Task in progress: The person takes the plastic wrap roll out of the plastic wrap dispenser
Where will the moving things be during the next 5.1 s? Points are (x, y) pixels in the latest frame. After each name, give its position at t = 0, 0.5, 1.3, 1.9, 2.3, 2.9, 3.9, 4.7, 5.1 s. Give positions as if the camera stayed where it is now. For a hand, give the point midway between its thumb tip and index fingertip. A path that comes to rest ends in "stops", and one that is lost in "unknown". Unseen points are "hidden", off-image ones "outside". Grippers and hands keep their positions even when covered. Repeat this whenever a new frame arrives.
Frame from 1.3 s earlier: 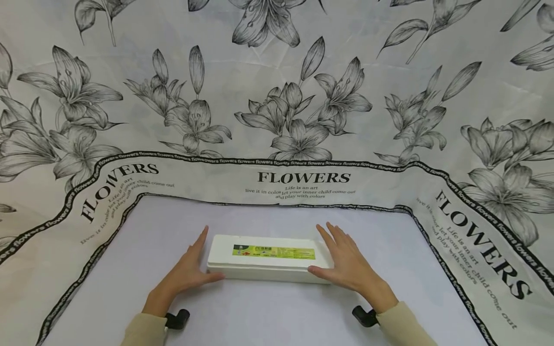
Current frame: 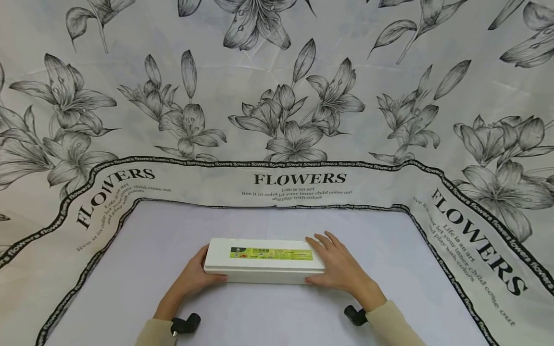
white dispenser lid with green label: (271, 255) (271, 255) (271, 253) (271, 254) (271, 253) (272, 252) (277, 242) (287, 240) (292, 239)
right hand: (314, 257) (314, 256) (314, 255) (313, 257) (312, 256) (313, 255) (319, 247) (328, 246) (332, 247)

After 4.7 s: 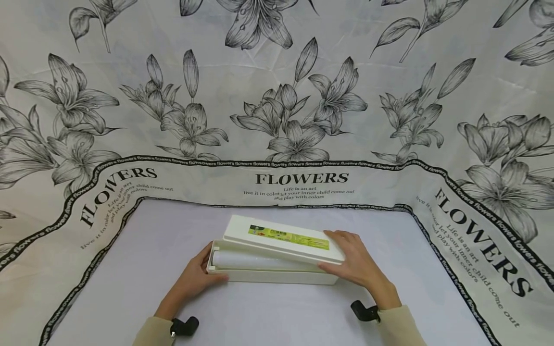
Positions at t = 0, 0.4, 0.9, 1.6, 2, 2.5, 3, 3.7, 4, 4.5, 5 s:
white dispenser lid with green label: (288, 239) (294, 238) (304, 236) (319, 238) (331, 238) (344, 238) (348, 240) (356, 237) (357, 237) (364, 236) (367, 239)
right hand: (329, 246) (334, 247) (344, 246) (359, 249) (371, 251) (383, 253) (387, 254) (395, 253) (395, 253) (400, 255) (404, 257)

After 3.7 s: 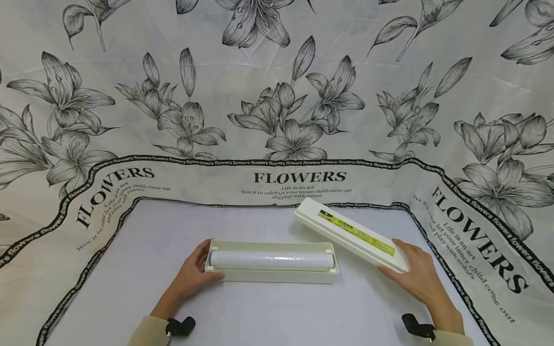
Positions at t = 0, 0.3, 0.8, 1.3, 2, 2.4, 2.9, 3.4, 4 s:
white dispenser lid with green label: (354, 235) (355, 236) (362, 235) (365, 237) (372, 239) (376, 240) (379, 241) (383, 241) (386, 242)
right hand: (393, 251) (393, 251) (398, 253) (402, 255) (409, 257) (413, 258) (417, 259) (420, 259) (423, 259)

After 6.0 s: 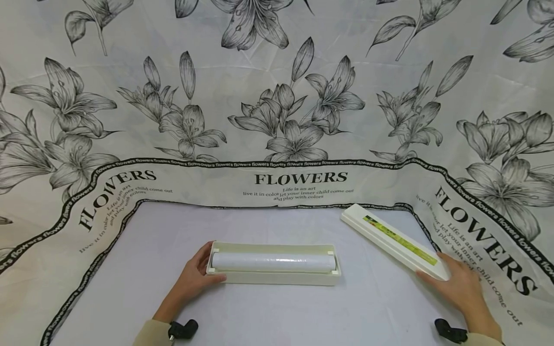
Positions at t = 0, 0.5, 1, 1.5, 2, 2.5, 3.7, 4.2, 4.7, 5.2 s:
right hand: (437, 259) (434, 263) (433, 265) (433, 264) (428, 259) (412, 250) (365, 242) (350, 242) (340, 249) (329, 254)

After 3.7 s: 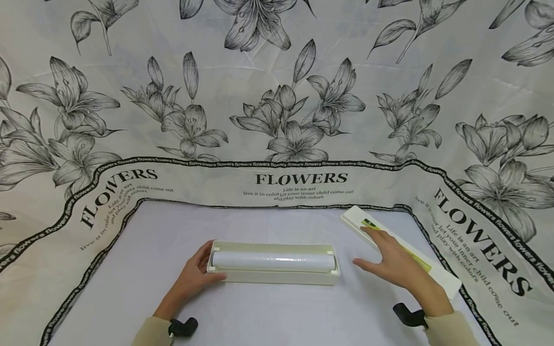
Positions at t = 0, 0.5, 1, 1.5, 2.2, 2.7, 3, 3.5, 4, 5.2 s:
right hand: (364, 242) (349, 242) (340, 249) (329, 254) (325, 259) (324, 260) (324, 260) (325, 259) (322, 261) (317, 265)

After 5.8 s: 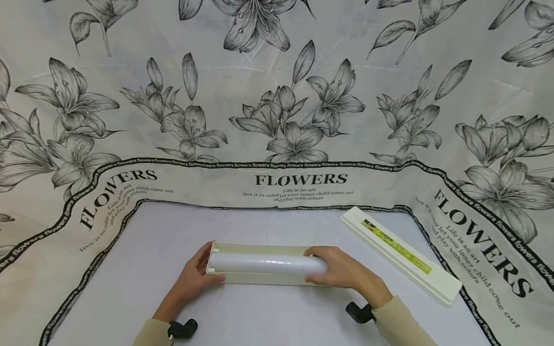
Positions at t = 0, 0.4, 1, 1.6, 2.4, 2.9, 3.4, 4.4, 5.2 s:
plastic wrap roll: (274, 264) (274, 264) (275, 264) (282, 262) (287, 254) (295, 248) (304, 245) (324, 243) (342, 244)
right hand: (313, 267) (313, 266) (313, 265) (320, 265) (327, 260) (334, 257) (342, 258) (361, 259) (377, 262)

